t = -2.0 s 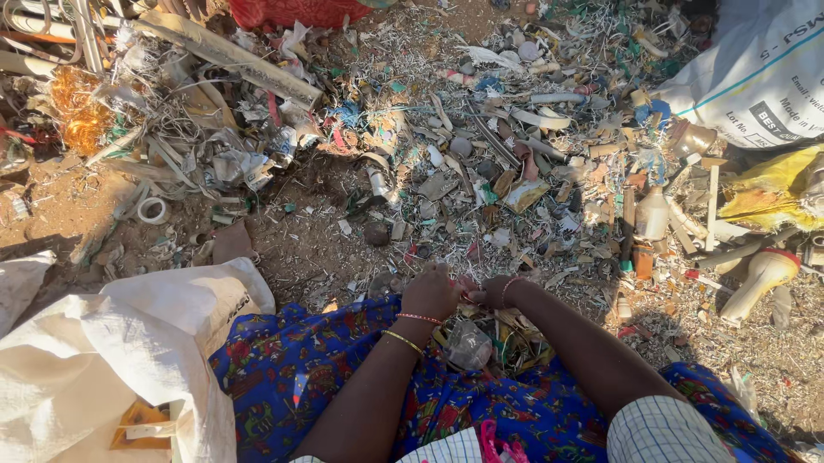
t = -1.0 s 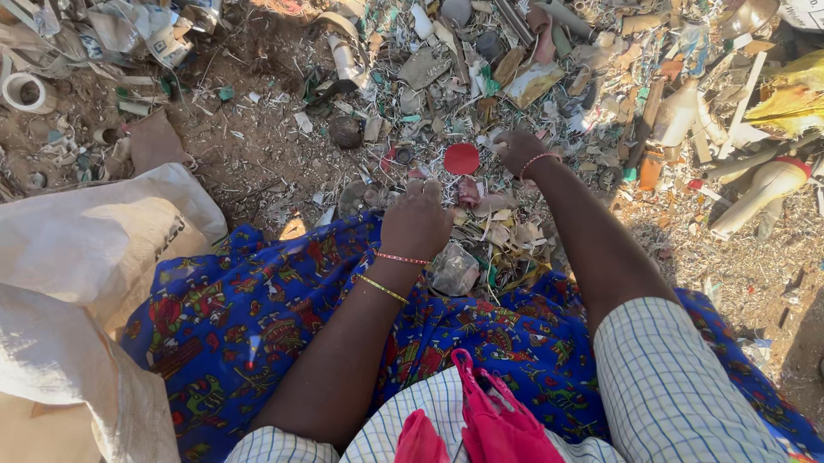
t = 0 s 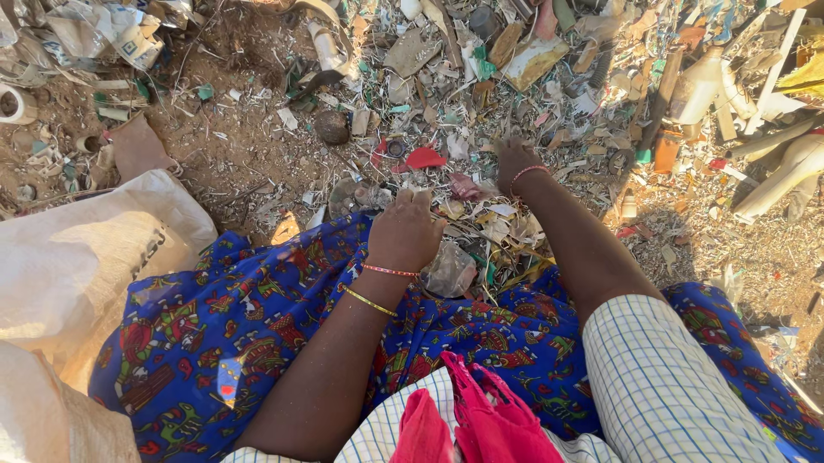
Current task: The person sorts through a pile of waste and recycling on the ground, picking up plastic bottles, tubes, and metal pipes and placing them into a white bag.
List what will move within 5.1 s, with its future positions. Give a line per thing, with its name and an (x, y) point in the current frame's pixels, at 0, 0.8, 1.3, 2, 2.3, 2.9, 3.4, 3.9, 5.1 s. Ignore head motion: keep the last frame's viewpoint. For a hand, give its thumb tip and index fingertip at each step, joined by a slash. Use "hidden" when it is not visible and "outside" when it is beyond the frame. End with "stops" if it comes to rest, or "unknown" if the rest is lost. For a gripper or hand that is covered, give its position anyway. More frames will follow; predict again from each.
flat red plastic disc: (425, 157) (425, 157) (425, 157) (425, 157) (430, 159) (472, 167) (514, 175) (518, 157) hidden
left hand: (445, 221)/(426, 195) (448, 224)/(427, 196) (446, 227)/(426, 205) (428, 213)/(425, 208) (426, 227)/(426, 223) (440, 212)/(435, 201) (417, 230)/(411, 220) (415, 243)/(410, 229) (406, 241)/(415, 200)
right hand: (505, 176)/(499, 143) (538, 141)/(525, 134) (490, 165)/(488, 153) (420, 141)/(419, 133) (434, 168)/(430, 146) (503, 226)/(474, 208) (509, 203)/(514, 180) (521, 193)/(526, 181) (495, 206)/(483, 199)

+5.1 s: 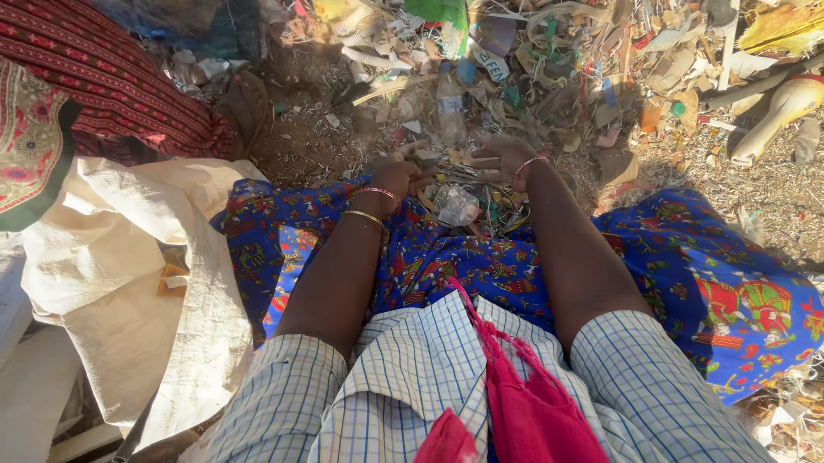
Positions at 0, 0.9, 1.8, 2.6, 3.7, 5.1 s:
round white plastic lid: hidden hidden hidden hidden (442, 93) (179, 304)
left hand: (418, 170)/(424, 143) (379, 199)/(377, 197) (391, 176)/(390, 170) (371, 135)/(358, 128) (425, 110)/(402, 107) (417, 136)/(397, 127)
right hand: (485, 139)/(479, 142) (479, 126)/(474, 130) (493, 125)/(485, 132) (487, 114)/(481, 121) (455, 102)/(471, 83) (547, 115)/(552, 111)

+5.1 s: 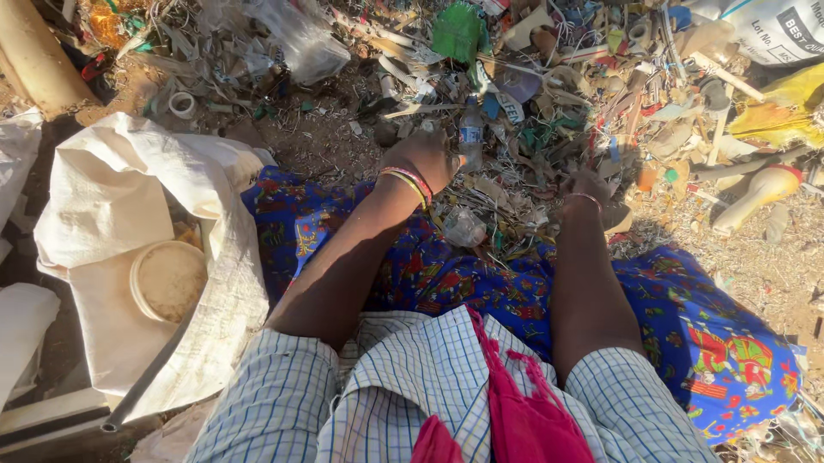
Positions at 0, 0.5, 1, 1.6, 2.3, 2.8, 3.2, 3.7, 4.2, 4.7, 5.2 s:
clear plastic bottle with blue cap: (471, 134) (471, 134) (484, 137) (462, 111) (477, 134) (468, 133) (470, 135) (472, 142) (474, 136) (445, 99) (25, 273)
purple compact disc: (518, 82) (518, 82) (518, 82) (518, 82) (511, 96) (463, 125) (468, 126) (468, 134) (472, 122) (444, 47) (25, 147)
broken cream plastic piece: (528, 28) (528, 28) (528, 28) (528, 28) (528, 28) (528, 28) (527, 51) (532, 113) (593, 57) (544, 21) (178, 69)
left hand: (458, 161)/(438, 149) (475, 172)/(452, 158) (470, 168)/(450, 156) (483, 143)/(453, 124) (481, 171)/(484, 135) (470, 166)/(467, 137) (472, 167)/(465, 142) (474, 177)/(468, 149) (487, 164)/(470, 136) (473, 116)/(445, 74) (174, 245)/(40, 204)
right hand: (571, 165)/(576, 163) (575, 188)/(591, 177) (478, 169)/(500, 156) (516, 124)/(525, 111) (549, 104)/(542, 99) (518, 99)/(517, 87) (534, 66)/(539, 28) (524, 159)/(523, 146) (604, 88)/(602, 82) (564, 53)/(547, 50) (250, 114)/(228, 84)

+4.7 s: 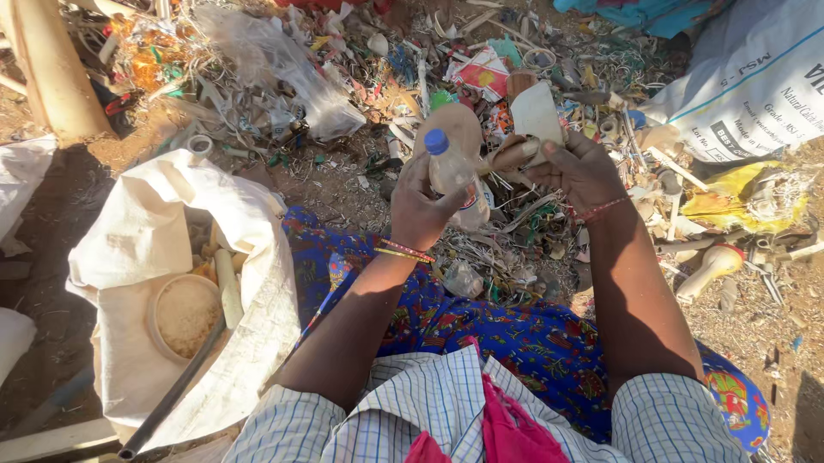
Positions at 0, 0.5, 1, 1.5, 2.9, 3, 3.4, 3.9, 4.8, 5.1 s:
clear plastic bottle with blue cap: (455, 180) (91, 338) (60, 429) (60, 429) hidden hidden hidden hidden hidden hidden
purple compact disc: (451, 132) (75, 207) hidden hidden hidden hidden hidden hidden hidden hidden
broken cream plastic piece: (534, 118) (203, 181) hidden hidden hidden hidden hidden hidden hidden hidden
white woven collection sack: (180, 296) (180, 296) (170, 295) (152, 273) (208, 286) stops
long narrow white plastic strip: hidden hidden hidden hidden (487, 167) (487, 167) (482, 165) (511, 180) (416, 216) (415, 201)
crumpled brown paper: hidden hidden hidden hidden hidden hidden hidden (548, 248) (507, 251) (492, 252)
white label strip with dark lettering: (492, 165) (492, 165) (492, 165) (492, 165) (492, 165) (492, 165) (511, 190) (530, 216) (469, 276) (454, 264)
left hand: (473, 191)/(449, 154) (201, 303)/(86, 262) (93, 342)/(30, 332) outside (454, 191)/(447, 187) (455, 196)/(447, 192) (454, 201)/(446, 197) (457, 212)/(448, 206) (447, 228)/(420, 221) (448, 214)/(438, 219)
right hand: (550, 144)/(535, 138) (289, 188)/(266, 158) (279, 282)/(263, 245) (272, 292)/(243, 298) (503, 205)/(515, 170) (495, 189)/(513, 147) (492, 187)/(503, 167) (545, 231)/(544, 212) (501, 276)/(488, 248) (502, 287)/(493, 266)

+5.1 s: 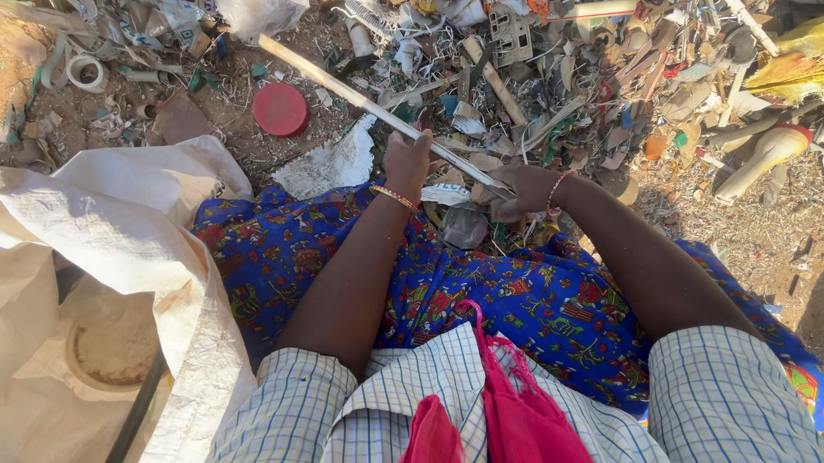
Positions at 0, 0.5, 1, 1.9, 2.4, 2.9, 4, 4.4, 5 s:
long narrow white plastic strip: (384, 116) (285, 79) (349, 68) (360, 77) (369, 71) (377, 65) (390, 57) (362, 62) (339, 82)
grey tube with white end: hidden hidden (550, 50) (550, 50) (550, 50) hidden (421, 58) (405, 51) (387, 57)
crumpled brown paper: (489, 184) (513, 207) (502, 206) stops
left hand: (428, 130)/(417, 135) (366, 88)/(349, 79) (397, 86)/(386, 78) (379, 83)/(363, 67) (390, 84)/(381, 69) (400, 88)/(395, 72) (435, 78)/(416, 74) (403, 66)/(383, 59) (374, 74)/(367, 56)
right hand: (501, 218)/(489, 187) (534, 209)/(516, 192) (550, 134)/(547, 128) (490, 177)/(501, 173) (487, 131)/(487, 113) (551, 95)/(554, 92) (508, 149)/(500, 140) (513, 191)/(514, 190) (485, 165)/(486, 154)

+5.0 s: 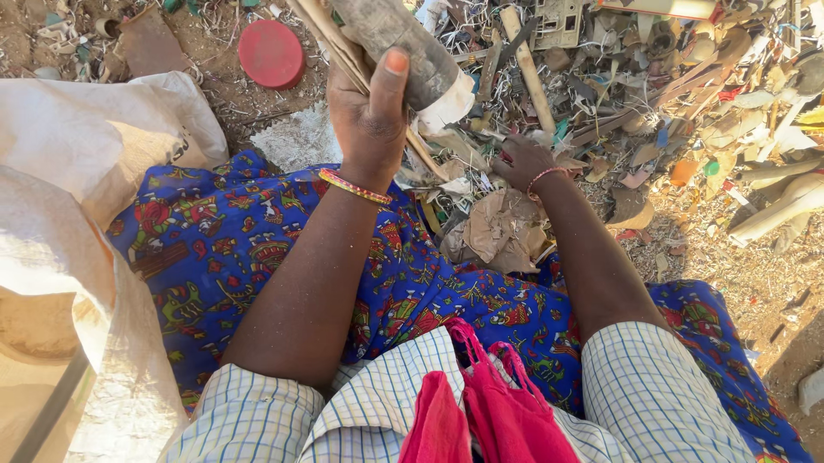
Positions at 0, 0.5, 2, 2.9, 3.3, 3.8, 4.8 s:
long narrow white plastic strip: (345, 62) (377, 67) (449, 98) (464, 59) (302, 99) (249, 85) (386, 30)
grey tube with white end: (409, 54) (402, 35) (632, 218) (547, 188) (476, 178) outside outside
left hand: (389, 61)/(384, 33) (412, 53)/(419, 33) (502, 158)/(520, 126) (506, 149)/(500, 150) (384, 150)/(406, 142) (302, 194)/(337, 130) (521, 174)/(518, 41)
right hand: (494, 163)/(498, 151) (488, 112)/(492, 85) (518, 182)/(612, 142) (511, 208)/(584, 108) (512, 188)/(542, 175) (187, 373)/(77, 338) (584, 133)/(602, 111)

